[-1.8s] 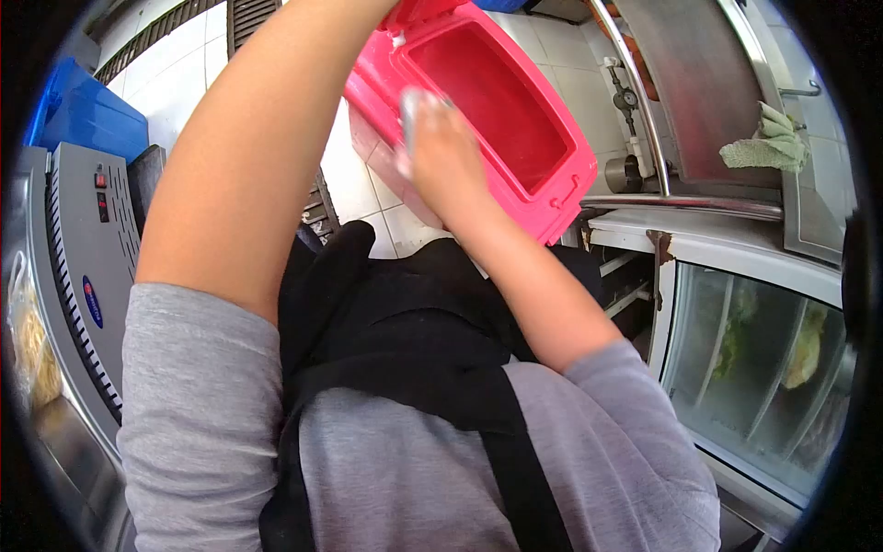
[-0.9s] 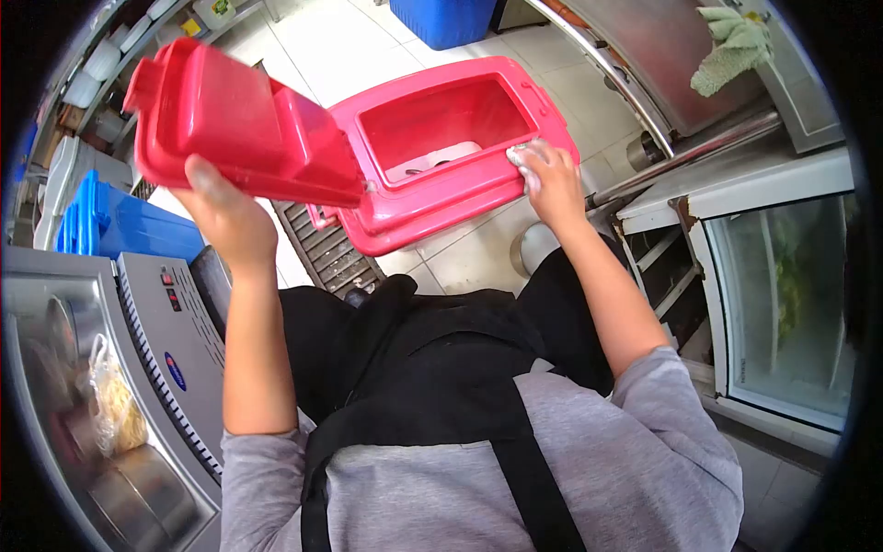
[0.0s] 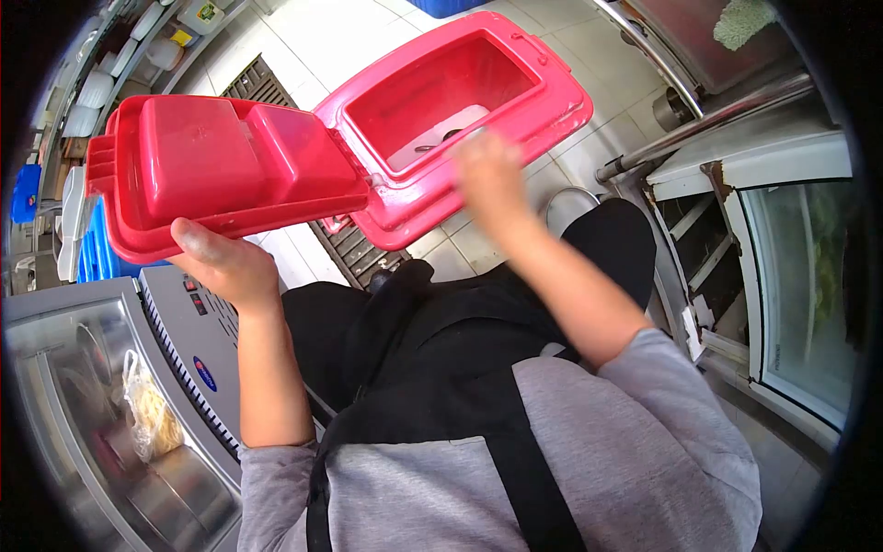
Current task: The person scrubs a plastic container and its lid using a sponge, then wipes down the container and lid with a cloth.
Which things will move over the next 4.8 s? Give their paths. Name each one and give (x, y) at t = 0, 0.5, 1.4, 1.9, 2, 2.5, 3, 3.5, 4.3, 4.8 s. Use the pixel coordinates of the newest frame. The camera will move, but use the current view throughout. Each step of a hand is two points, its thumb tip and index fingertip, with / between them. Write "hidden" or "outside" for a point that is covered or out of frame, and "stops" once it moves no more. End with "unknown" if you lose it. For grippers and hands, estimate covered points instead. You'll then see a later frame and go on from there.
pink hinged lid: (228, 172) (227, 171) (223, 182) (215, 183) (214, 184) (203, 191) (200, 210) (205, 209) (211, 211) (217, 200)
soapy green sponge: (472, 141) (515, 118) (528, 117) (543, 115) (462, 151) (388, 178) (405, 184) (386, 186) (393, 198) (382, 187)
left hand: (170, 234)/(163, 181) (171, 227)/(153, 183) (176, 226)/(146, 187) unknown
right hand: (468, 157)/(461, 149) (510, 115)/(511, 114) (508, 117)/(511, 115) (528, 117)/(530, 116) (461, 161)/(458, 157) (393, 198)/(383, 187) (400, 196)/(396, 188) (392, 208)/(382, 190) stops

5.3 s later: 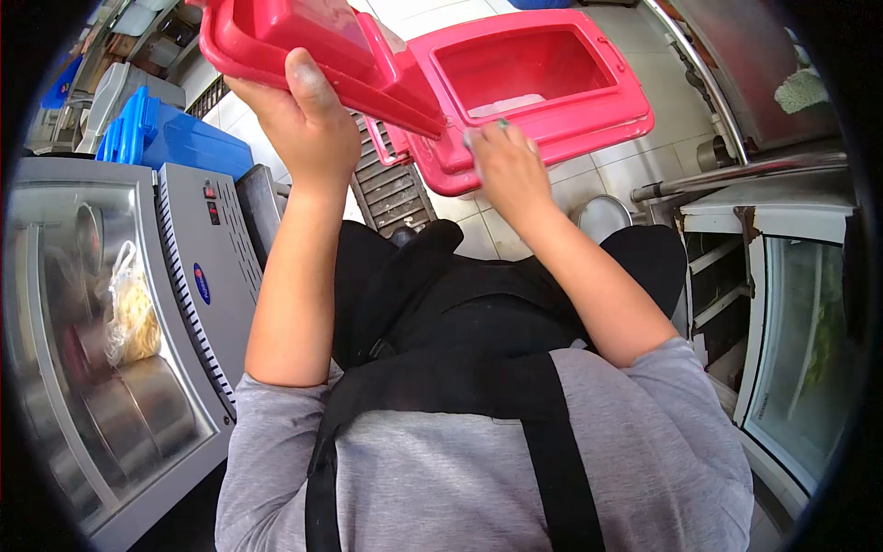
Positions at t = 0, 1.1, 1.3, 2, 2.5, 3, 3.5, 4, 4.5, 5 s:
pink hinged lid: (324, 52) (383, 27) (371, 33) (385, 18) (363, 17) (340, 16) (338, 16) (320, 28) (307, 36) (312, 41)
soapy green sponge: (480, 135) (585, 108) (641, 91) (562, 113) (624, 61) (609, 45) (590, 119) (484, 52) (481, 49) (472, 98)
left hand: (301, 53)/(260, 16) (326, 32)/(265, 1) (319, 42)/(254, 15) (335, 30)/outside (313, 39)/(259, 13) (300, 50)/(262, 26) (302, 50)/(259, 20) (306, 51)/(262, 19) (294, 62)/(250, 32) (308, 53)/(247, 29)
right hand: (481, 148)/(475, 139) (577, 120)/(567, 114) (627, 95)/(624, 92) (560, 119)/(563, 115) (622, 63)/(616, 60) (612, 45)/(609, 43) (582, 129)/(582, 113) (432, 64)/(429, 63) (426, 51)/(428, 52) (463, 128)/(466, 129)

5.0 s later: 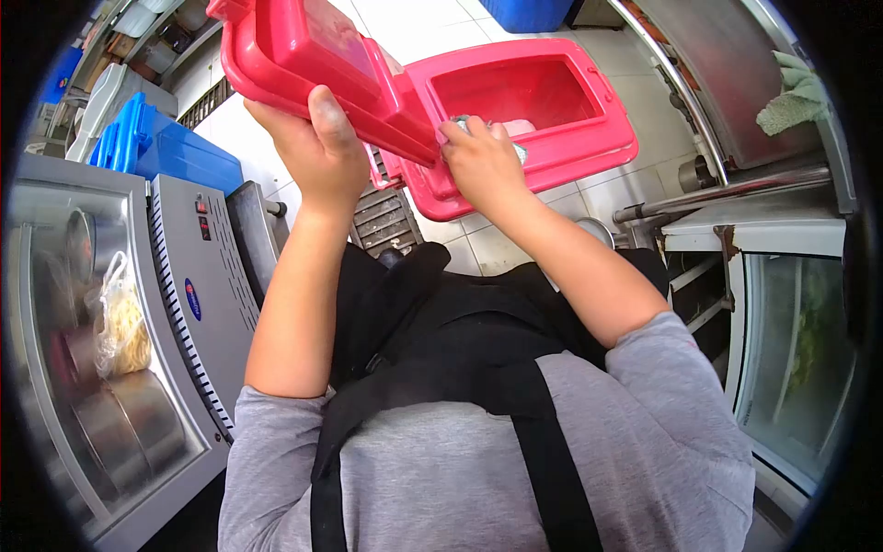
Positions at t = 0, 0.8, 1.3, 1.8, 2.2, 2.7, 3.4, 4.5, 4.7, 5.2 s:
pink hinged lid: (327, 72) (329, 65) (345, 56) (343, 57) (342, 48) (340, 45) (345, 83) (338, 88) (350, 92) (440, 73)
soapy green sponge: (466, 128) (450, 153) (459, 153) (426, 110) (434, 123) (434, 104) (481, 183) (566, 153) (566, 149) (518, 178)
left hand: (325, 85)/(262, 52) (317, 88)/(273, 51) (328, 91)/(276, 47) (311, 78)/(271, 44) (316, 69)/(267, 35) (327, 72)/(278, 30) (346, 123)/(278, 74) (342, 130)/(269, 80) (344, 128)/(268, 81) (482, 77)/(426, 28)
right hand: (456, 157)/(459, 158) (463, 153)/(459, 134) (468, 164)/(473, 138) (434, 82)/(435, 74) (439, 114)/(439, 114) (423, 88)/(421, 85) (505, 198)/(494, 175) (573, 163)/(556, 143) (571, 162)/(567, 136) (506, 206)/(508, 165)

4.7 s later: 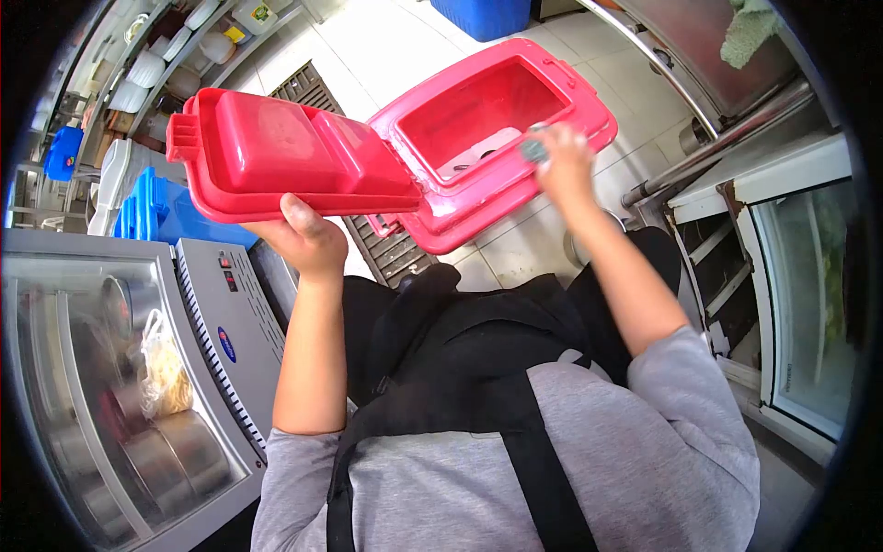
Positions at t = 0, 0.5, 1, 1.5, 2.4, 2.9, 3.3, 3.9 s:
pink plastic container: (486, 135) (486, 135) (486, 135) (486, 135) (486, 135) (482, 138) (443, 149) (424, 169)
pink hinged lid: (292, 157) (356, 121) (365, 104) (331, 108) (476, 55) (478, 107) (436, 112) (413, 136)
soapy green sponge: (535, 146) (491, 186) (538, 155) (568, 127) (594, 105) (610, 151) (601, 179) (491, 209)
left hand: (289, 189)/(234, 162) (389, 114)/(335, 87) (401, 101)/(351, 73) (354, 121)/(302, 89) (525, 92)/(500, 50) (534, 153)/(518, 116) (489, 156)/(461, 130) (448, 232)/(439, 175)
right hand: (543, 158)/(532, 133) (487, 216)/(479, 176) (529, 175)/(522, 144) (561, 146)/(559, 122) (588, 110)/(598, 92) (604, 135)/(591, 143) (599, 155)/(594, 156) (504, 223)/(490, 199)

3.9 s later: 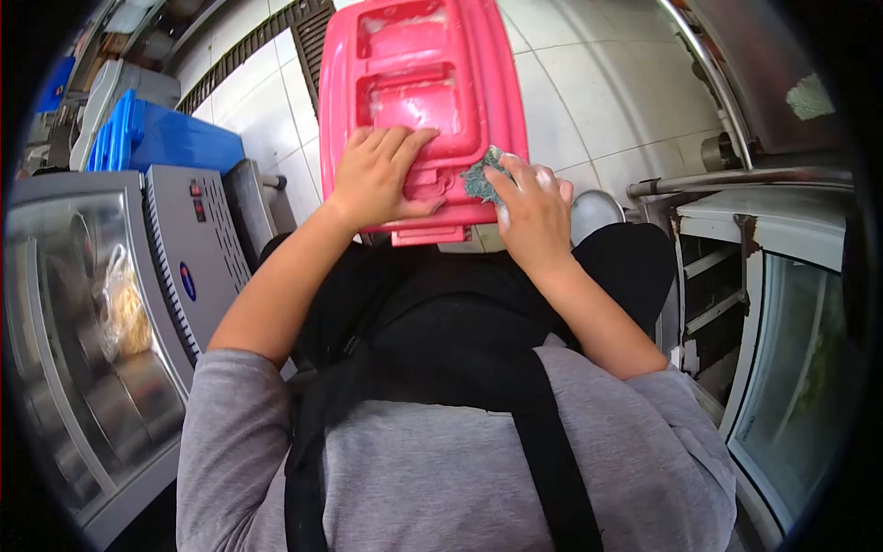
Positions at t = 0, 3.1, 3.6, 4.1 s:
pink hinged lid: (411, 76) hidden hidden outside
soapy green sponge: (488, 177) hidden hidden (466, 183)

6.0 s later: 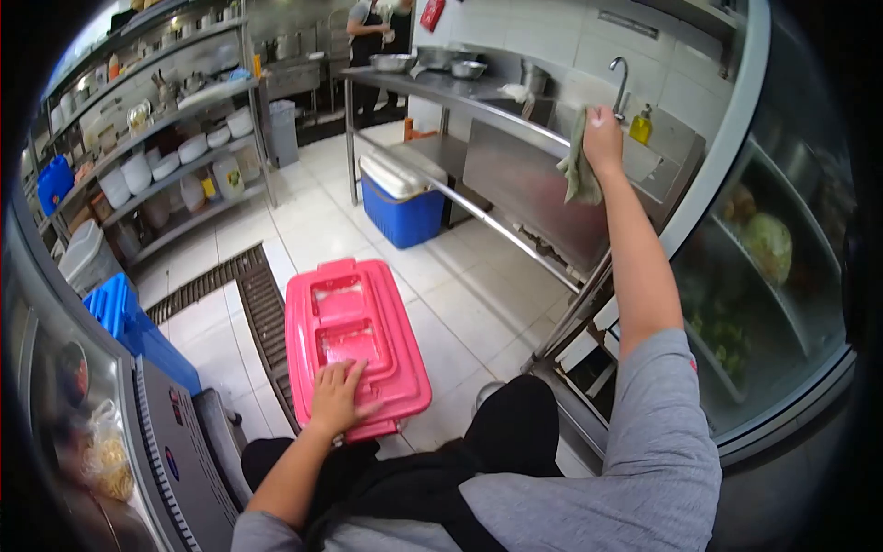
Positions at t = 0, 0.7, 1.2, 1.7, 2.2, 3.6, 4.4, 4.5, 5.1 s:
light green cloth: (579, 163) (405, 311) (415, 310) (342, 358) (257, 407) hidden (225, 358) (224, 358) (243, 361)
left hand: (379, 399)/(363, 354) (402, 326)/(377, 290) (396, 303)/(391, 275) (338, 371)/(314, 340) (206, 390)/(240, 382) (254, 369)/(251, 367) (192, 342)/(208, 339) (192, 354)/(204, 345) (233, 366)/(240, 362)
right hand: (586, 107)/(590, 110) (404, 252)/(402, 255) (430, 302)/(398, 313) (361, 338)/(314, 357) (242, 438)/(235, 404) (220, 347)/(235, 353) (189, 371)/(201, 371) (194, 348)/(204, 359) (191, 353)/(200, 356)

